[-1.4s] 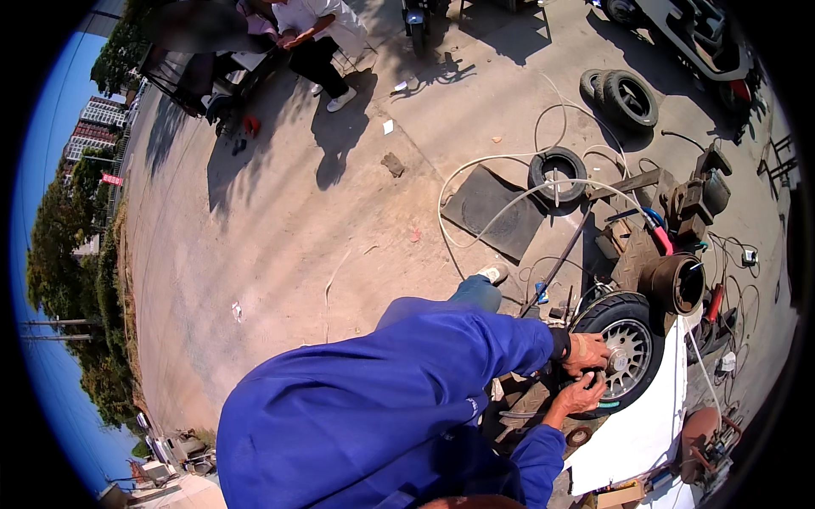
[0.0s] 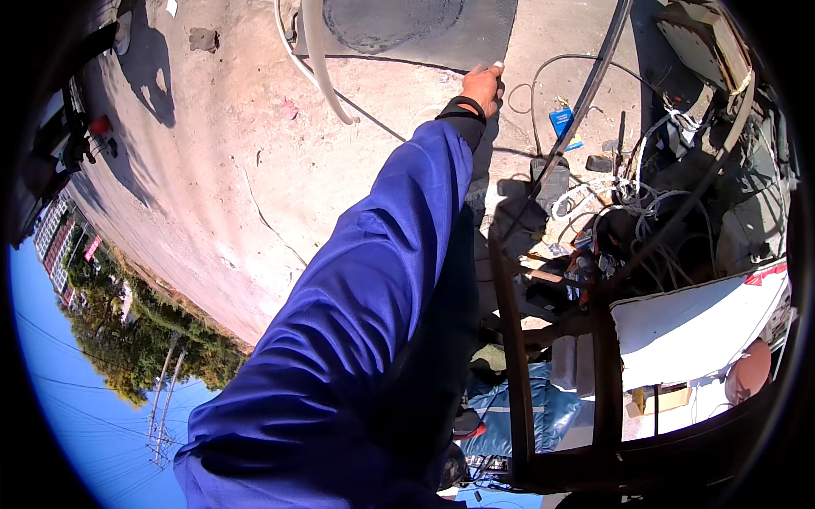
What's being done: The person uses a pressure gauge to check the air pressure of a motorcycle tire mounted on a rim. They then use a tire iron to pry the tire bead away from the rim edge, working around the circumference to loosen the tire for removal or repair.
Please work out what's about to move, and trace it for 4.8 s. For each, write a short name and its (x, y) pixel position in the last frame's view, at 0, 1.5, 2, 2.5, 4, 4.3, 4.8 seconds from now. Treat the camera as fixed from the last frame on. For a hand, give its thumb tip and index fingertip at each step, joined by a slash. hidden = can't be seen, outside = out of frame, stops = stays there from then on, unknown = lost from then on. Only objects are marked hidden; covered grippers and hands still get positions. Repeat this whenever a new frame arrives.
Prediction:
black tire on silver spoked rim: hidden (689, 420) (696, 410) (681, 446) (687, 425) (692, 419) (678, 451)
dark gray rubber mat: (407, 28) (287, 243) (288, 345) hidden hidden hidden hidden
left hand: (500, 66)/(491, 61) (266, 266)/(270, 264) (340, 343)/(336, 341) (260, 289)/(258, 277) (245, 275)/(244, 263) (243, 270)/(239, 255) (170, 276)/(164, 240)
right hand: outside/(642, 492) (646, 433)/(662, 423) (659, 423)/(673, 414) (640, 451)/(646, 441) (646, 435)/(666, 428) (646, 429)/(668, 421) (634, 456)/(639, 450)

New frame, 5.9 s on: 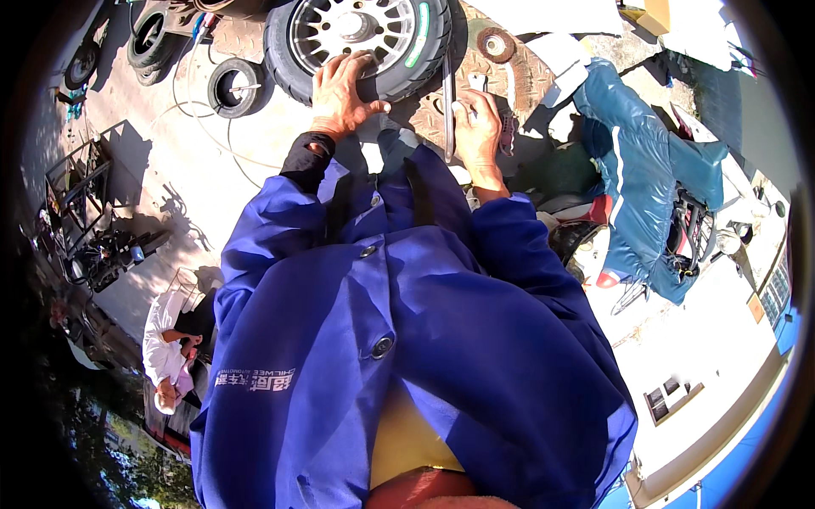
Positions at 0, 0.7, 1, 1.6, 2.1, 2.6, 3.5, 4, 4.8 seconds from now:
left hand: (386, 105)/(370, 56) (386, 101)/(364, 53) (388, 102)/(365, 51) (393, 100)/(369, 47) (397, 93)/(371, 45) stops
right hand: (459, 106)/(462, 94) (468, 109)/(471, 98) (468, 105)/(474, 93) (393, 60)/(393, 52) (386, 60)/(394, 53) (389, 57)/(396, 52) (391, 59)/(396, 52) (385, 55)/(397, 51) (384, 55)/(394, 49)

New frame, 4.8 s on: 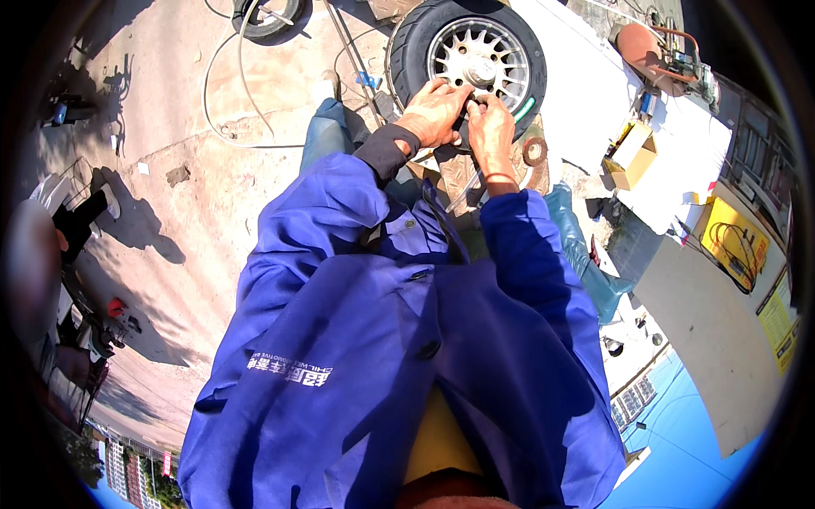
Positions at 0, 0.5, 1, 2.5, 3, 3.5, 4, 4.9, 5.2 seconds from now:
left hand: (454, 136)/(470, 89) (454, 135)/(472, 89) (456, 135)/(472, 88) (455, 133)/(472, 86) (456, 130)/(470, 84) (456, 130)/(471, 84) (456, 132)/(470, 86) (468, 131)/(478, 95) (471, 128)/(480, 95)

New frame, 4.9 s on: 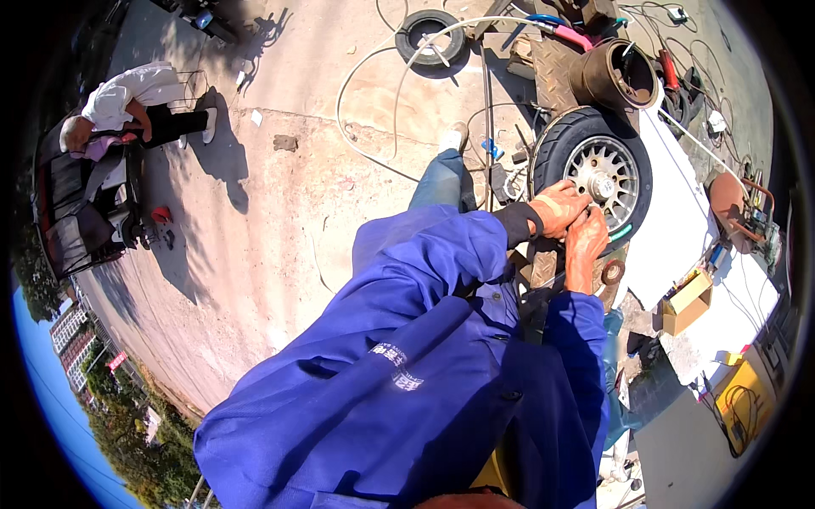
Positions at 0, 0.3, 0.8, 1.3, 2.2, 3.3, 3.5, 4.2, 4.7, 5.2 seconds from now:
left hand: (567, 233)/(586, 205) (569, 231)/(587, 205) (574, 227)/(589, 203) (572, 231)/(590, 201) (571, 227)/(590, 197) (549, 225)/(577, 191) (547, 223)/(576, 187) (545, 216)/(575, 186) (542, 218)/(573, 195) (532, 189)/(517, 143)
right hand: (581, 208)/(587, 211) (588, 206)/(593, 204) (587, 205)/(595, 206) (592, 207)/(602, 205) (586, 205)/(593, 204) (597, 244)/(593, 236) (596, 269)/(593, 259) (575, 277)/(583, 263) (593, 265)/(600, 251) (595, 260)/(604, 247)

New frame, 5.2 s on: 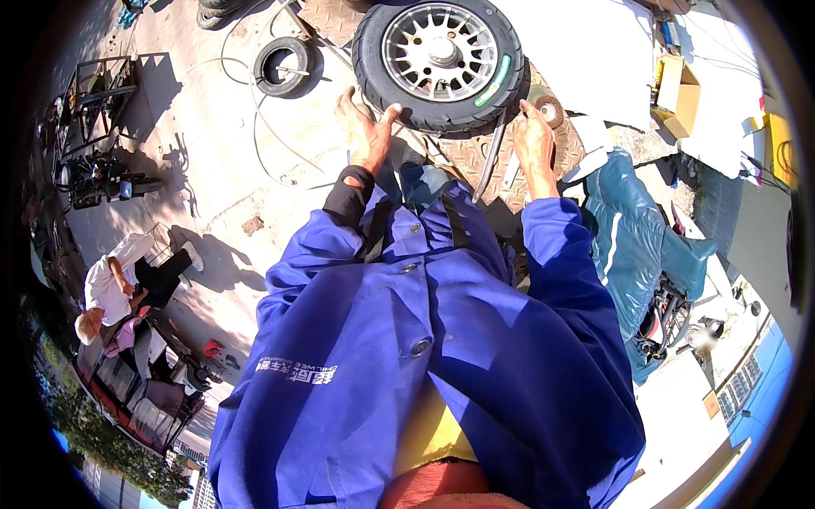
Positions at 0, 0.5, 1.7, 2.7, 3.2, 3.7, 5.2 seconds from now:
black tire on silver spoked rim: (439, 59) (439, 62) (453, 61) (454, 52) (459, 53) (469, 46) (413, 85)
left hand: (399, 109)/(355, 87) (401, 94)/(379, 92) (423, 92)/(426, 97) (403, 108)/(396, 106) (414, 69)/(407, 61) (446, 172)/(451, 162) (337, 130)/(363, 122)
right hand: (524, 118)/(526, 100) (484, 98)/(523, 98) (504, 91)/(503, 89) (496, 73)/(541, 61) (492, 82)/(547, 65) (503, 1)/outside (457, 66)/(502, 75)

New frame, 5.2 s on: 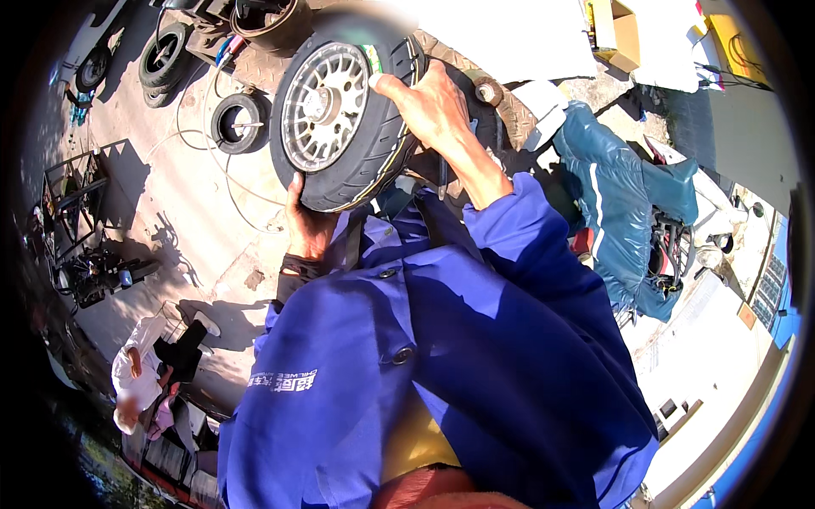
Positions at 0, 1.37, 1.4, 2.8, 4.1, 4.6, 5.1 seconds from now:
black tire on silver spoked rim: (346, 115) (311, 152) (311, 154) (331, 135) (349, 89) (363, 95) (361, 97)
long steel tire iron: hidden (465, 120) (464, 119) (457, 143) stops
left hand: (296, 176)/(319, 159) (262, 218)/(271, 200) (264, 217)/(275, 199) (273, 197)/(280, 190) (285, 110)/(283, 102) (292, 120)/(277, 116) (396, 19)/(378, 18)
right hand: (378, 85)/(426, 76) (432, 148)/(439, 130) (426, 141)/(436, 124) (393, 157)/(404, 129) (371, 139)/(379, 144) (411, 163)/(401, 162) (390, 185)/(363, 178)

